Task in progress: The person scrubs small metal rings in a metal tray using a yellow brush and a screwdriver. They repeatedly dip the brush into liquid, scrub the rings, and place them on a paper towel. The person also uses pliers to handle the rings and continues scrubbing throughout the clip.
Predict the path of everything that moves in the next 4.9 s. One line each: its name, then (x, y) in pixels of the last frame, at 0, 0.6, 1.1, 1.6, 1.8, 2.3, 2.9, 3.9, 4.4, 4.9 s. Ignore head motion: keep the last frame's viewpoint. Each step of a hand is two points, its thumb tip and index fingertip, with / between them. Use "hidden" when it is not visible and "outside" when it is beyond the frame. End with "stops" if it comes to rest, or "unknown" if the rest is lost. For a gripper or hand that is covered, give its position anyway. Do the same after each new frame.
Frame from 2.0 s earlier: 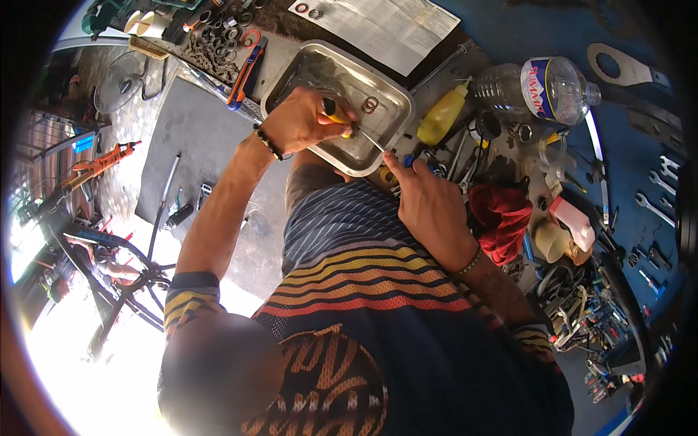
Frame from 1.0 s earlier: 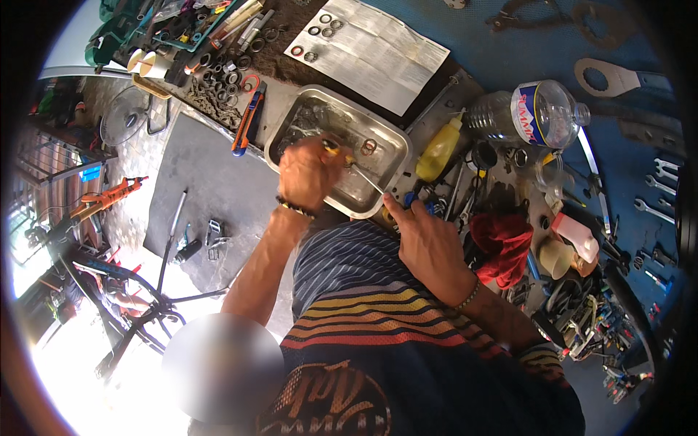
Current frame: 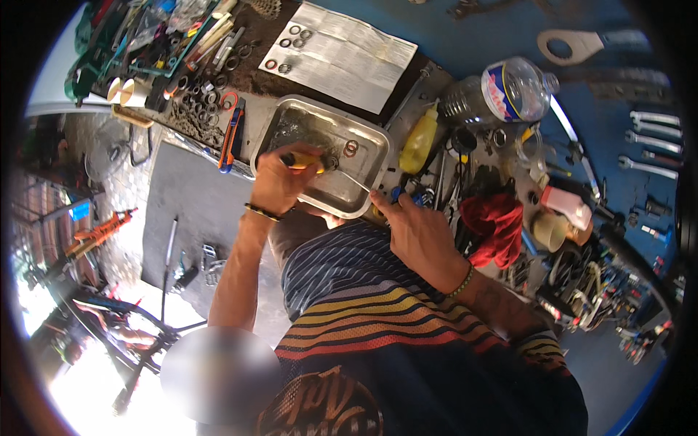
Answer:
yellow-handled brush: (308, 162) (315, 157) (318, 151) (320, 145) (293, 135) (297, 146) (303, 153) (310, 161) (287, 153) (304, 157)
left hand: (316, 168)/(319, 155) (324, 165)/(334, 156) (334, 153)/(336, 140) (326, 157)/(329, 146) (304, 141)/(306, 127) (309, 153)/(301, 145) (311, 163)/(305, 153) (321, 167)/(316, 155) (300, 155)/(294, 145) (319, 161)/(310, 152)
right hand: (399, 226)/(378, 194) (380, 223)/(372, 198) (391, 216)/(367, 191) (402, 220)/(386, 193) (400, 211)/(383, 188) (401, 208)/(377, 187) (400, 210)/(377, 191) (407, 212)/(386, 190) (393, 205)/(374, 184) (402, 217)/(383, 192)

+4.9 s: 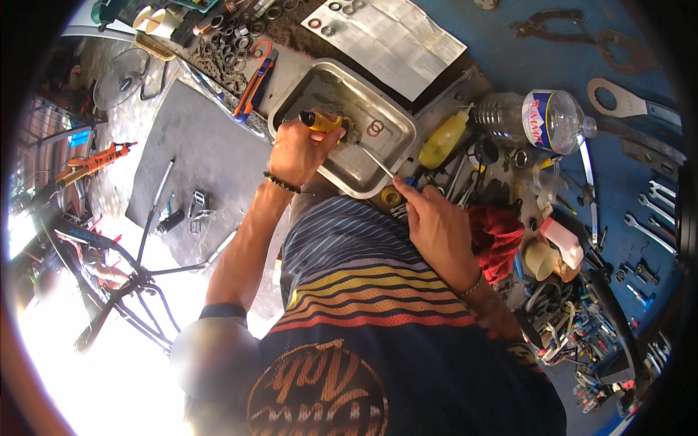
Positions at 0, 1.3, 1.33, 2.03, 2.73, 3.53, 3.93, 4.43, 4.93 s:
yellow-handled brush: (326, 124) (330, 138) (331, 141) (332, 133) (340, 125) (352, 117) (342, 115) (345, 124) (332, 116)
left hand: (340, 133)/(334, 121) (347, 161)/(349, 148) (347, 161)/(349, 148) (338, 138)/(340, 126) (354, 134)/(348, 128) (367, 127)/(349, 119) (362, 126)/(350, 118) (348, 122)/(340, 114) (352, 124)/(340, 117)

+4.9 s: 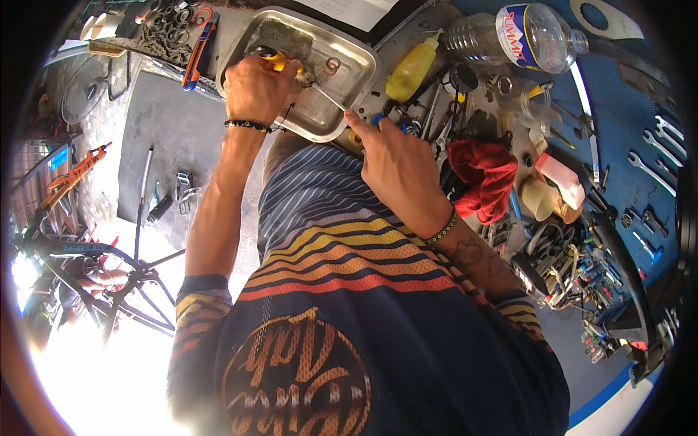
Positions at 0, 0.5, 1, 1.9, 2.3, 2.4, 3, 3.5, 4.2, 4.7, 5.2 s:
yellow-handled brush: (282, 63) (308, 69) (313, 45) (284, 54) (282, 59) (282, 65) (265, 78) (277, 69) (305, 69) (298, 69) (304, 78)
screwdriver: (346, 111) (345, 110) (344, 110) (348, 110) (353, 95) (356, 86) (360, 110) (356, 119) stops
left hand: (305, 67)/(292, 63) (317, 69)/(293, 71) (325, 64)/(300, 55) (295, 65)/(286, 59) (293, 73)/(299, 61) (293, 81)/(299, 68) (281, 86)/(282, 69) (290, 73)/(286, 62) (315, 71)/(306, 65) (317, 74)/(298, 74) (320, 78)/(314, 67)
right hand: (371, 148)/(354, 114) (371, 150)/(353, 114) (371, 150)/(353, 112) (376, 146)/(354, 112) (389, 116)/(362, 98) (393, 98)/(363, 86) (389, 138)/(366, 111) (382, 150)/(362, 120) (379, 158)/(356, 123) stops

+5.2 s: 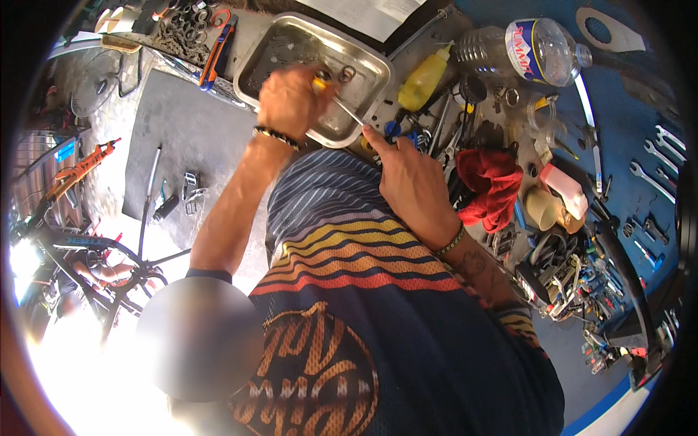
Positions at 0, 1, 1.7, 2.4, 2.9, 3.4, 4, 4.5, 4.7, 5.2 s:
yellow-handled brush: (321, 84) (304, 86) (279, 85) (276, 83) (296, 82) (275, 82) (273, 82) (271, 83) (279, 80) (281, 78)
screwdriver: (364, 125) (365, 124) (362, 120) (356, 117) (353, 116) (362, 113) (366, 115) (367, 113) (369, 120) (368, 120)
left hand: (336, 85)/(331, 73) (318, 94)/(315, 87) (296, 95)/(298, 80) (291, 89)/(294, 75) (302, 84)/(303, 73) (286, 85)/(290, 76) (286, 86)/(289, 76) (285, 87)/(288, 75) (291, 85)/(296, 73) (295, 81)/(300, 72)
right hand: (390, 162)/(369, 127) (391, 160)/(371, 126) (390, 149)/(368, 120) (382, 150)/(361, 119) (380, 150)/(359, 118) (387, 143)/(368, 115) (395, 140)/(373, 117) (394, 137)/(371, 115) (397, 144)/(375, 120) (395, 146)/(374, 120)

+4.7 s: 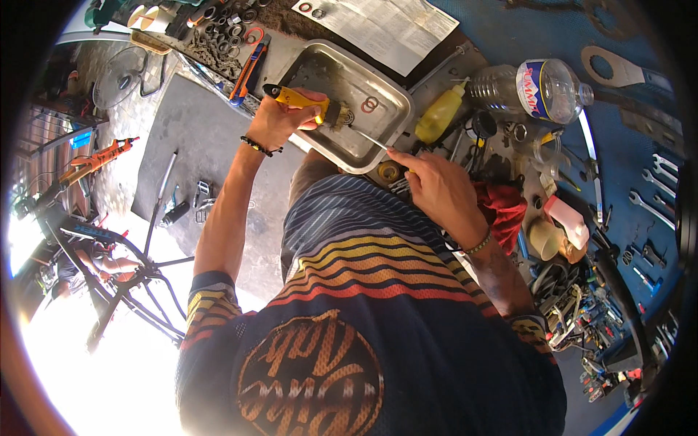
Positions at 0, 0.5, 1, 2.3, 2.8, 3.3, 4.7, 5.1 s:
yellow-handled brush: (305, 104) (308, 102) (307, 100) (294, 114) (277, 128) (275, 129) (343, 98) (347, 96)
screwdriver: (387, 149) (386, 149) (388, 145) (386, 140) (373, 28) (361, 2) (395, 134) (391, 138)
silver bearing ring: (346, 120) (351, 121) (352, 118) (358, 114) (346, 12) (330, 4) stops
left hand: (317, 109)/(322, 99) (321, 107)/(326, 97) (319, 104)/(324, 94) (310, 116)/(315, 96) (290, 128)/(289, 111) (286, 127)/(286, 111) (349, 102)/(344, 91) (356, 99)/(342, 93)
right hand: (412, 174)/(393, 150) (410, 176)/(392, 150) (407, 174)/(392, 146) (398, 167)/(389, 138) (386, 50)/(375, 30) (379, 3)/outside (412, 157)/(400, 134) (408, 161)/(396, 139)

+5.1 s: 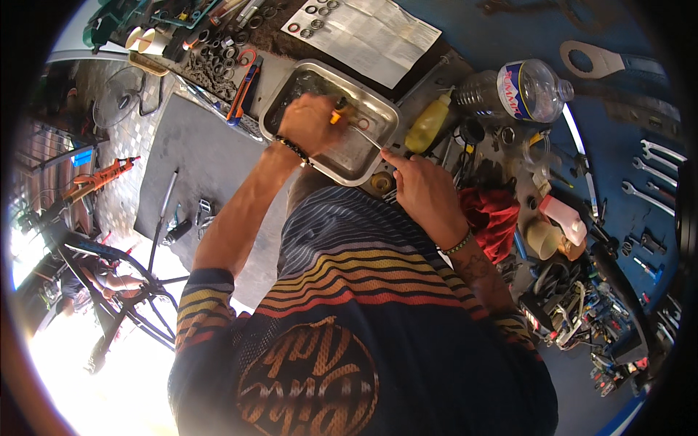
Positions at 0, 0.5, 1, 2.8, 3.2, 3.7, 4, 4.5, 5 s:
yellow-handled brush: (338, 112) (332, 121) (326, 118) (326, 133) (314, 118) (323, 115) (327, 118) (328, 121) (307, 113)
screwdriver: (382, 150) (378, 152) (375, 151) (367, 156) (361, 144) (370, 147) stops
left hand: (347, 115)/(333, 110) (336, 121)/(332, 112) (338, 126)/(332, 121) (327, 135)/(332, 121) (318, 122)/(321, 109) (332, 123)/(321, 120) (333, 120)/(325, 115) (332, 122)/(329, 114) (317, 117)/(317, 109)
right hand: (398, 173)/(386, 152) (395, 181)/(383, 154) (393, 174)/(380, 153) (385, 182)/(374, 158) (381, 167)/(370, 149) (389, 173)/(377, 149) (390, 177)/(381, 159) (392, 179)/(377, 153) (390, 177)/(377, 154)

